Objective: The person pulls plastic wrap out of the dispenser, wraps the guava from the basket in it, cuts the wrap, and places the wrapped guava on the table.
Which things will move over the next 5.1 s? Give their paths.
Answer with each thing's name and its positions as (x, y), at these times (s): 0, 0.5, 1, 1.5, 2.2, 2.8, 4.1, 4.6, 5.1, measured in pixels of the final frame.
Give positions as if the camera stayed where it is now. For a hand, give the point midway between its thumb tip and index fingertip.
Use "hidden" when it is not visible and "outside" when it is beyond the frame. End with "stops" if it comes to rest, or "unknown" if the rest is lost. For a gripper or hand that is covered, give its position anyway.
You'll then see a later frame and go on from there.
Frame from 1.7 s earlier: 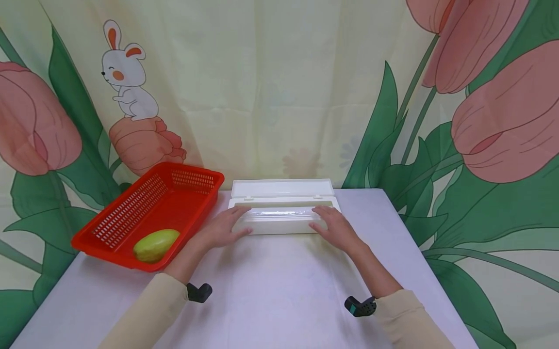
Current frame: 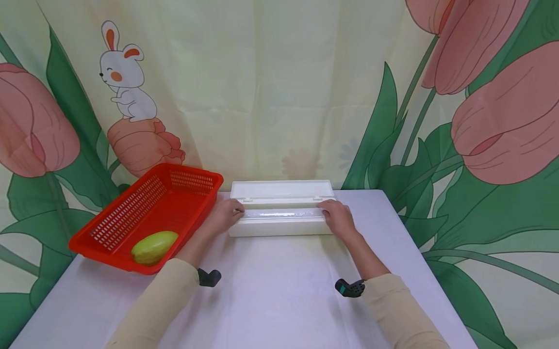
left hand: (247, 214) (246, 214) (252, 215) (256, 216) (270, 214) (268, 210) (245, 209) (244, 203) (242, 202)
right hand: (324, 209) (325, 210) (327, 206) (327, 201) (327, 198) (328, 200) stops

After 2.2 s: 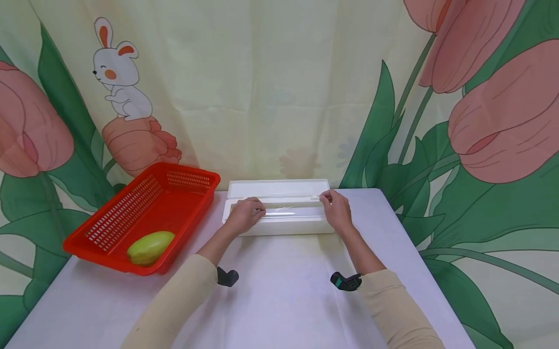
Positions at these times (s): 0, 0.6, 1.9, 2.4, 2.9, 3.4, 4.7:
left hand: (268, 214) (266, 209) (243, 209) (241, 203) (239, 202) (245, 203) (248, 198)

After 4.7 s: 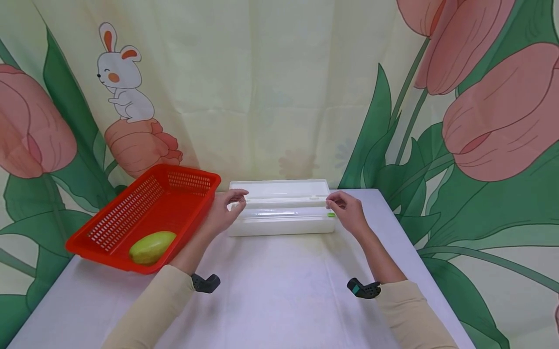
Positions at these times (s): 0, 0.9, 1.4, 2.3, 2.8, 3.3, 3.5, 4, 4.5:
left hand: (248, 197) (247, 204) (244, 205) (243, 206) (240, 208) (242, 209) (241, 206) (241, 206) (240, 211)
right hand: (330, 202) (332, 198) (335, 196) (337, 199) (338, 199) (338, 200) (340, 199) (340, 202) (344, 207)

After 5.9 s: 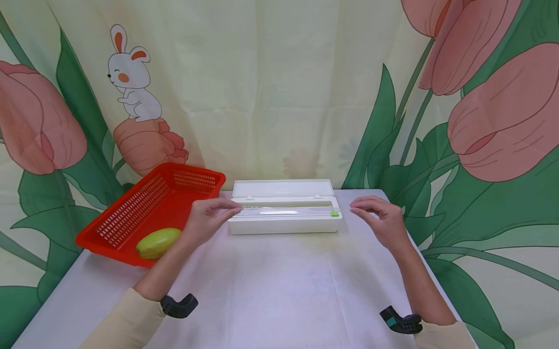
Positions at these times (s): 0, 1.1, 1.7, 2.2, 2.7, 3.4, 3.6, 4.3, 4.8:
clear plastic wrap sheet: (292, 210) (291, 211) (292, 211) (293, 212) (294, 215) (294, 219) (294, 220) (296, 226) (296, 231)
left hand: (241, 209) (235, 209) (232, 210) (230, 212) (226, 216) (219, 219) (217, 221) (208, 231) (199, 240)
right hand: (357, 208) (362, 211) (368, 213) (371, 216) (378, 221) (387, 229) (390, 231) (406, 247) (415, 255)

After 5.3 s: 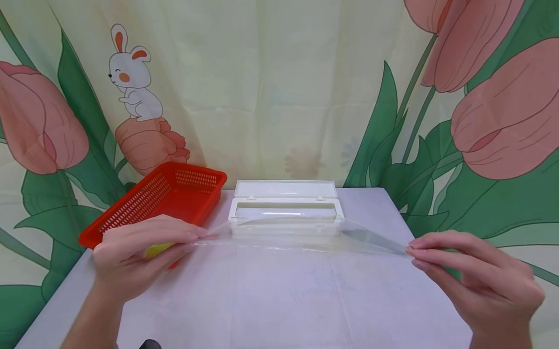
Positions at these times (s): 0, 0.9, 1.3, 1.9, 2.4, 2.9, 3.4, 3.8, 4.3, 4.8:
clear plastic wrap sheet: (298, 235) (295, 232) (294, 229) (291, 233) (289, 236) (286, 245) (285, 254) (284, 257) (284, 260) (282, 267)
left hand: (192, 246) (199, 241) (210, 233) (220, 230) (225, 233) (229, 241) (232, 248) (230, 253) (229, 250) (235, 265)
right hand: (426, 263) (417, 250) (404, 237) (379, 236) (365, 238) (354, 248) (348, 256) (347, 260) (348, 263) (342, 279)

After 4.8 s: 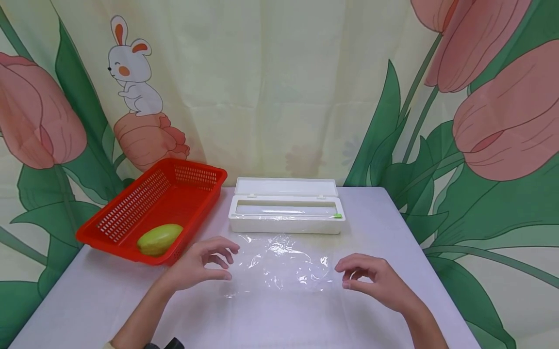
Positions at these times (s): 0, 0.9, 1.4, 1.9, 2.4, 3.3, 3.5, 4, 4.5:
clear plastic wrap sheet: (283, 266) (283, 283) (283, 283) (283, 283) (283, 283) (288, 274) stops
left hand: (236, 264) (244, 248) (248, 244) (248, 242) (246, 234) (248, 231) (249, 233) (249, 242) (249, 239)
right hand: (343, 278) (328, 243) (326, 240) (332, 236) (335, 233) (333, 225) (333, 225) (335, 230) (333, 234)

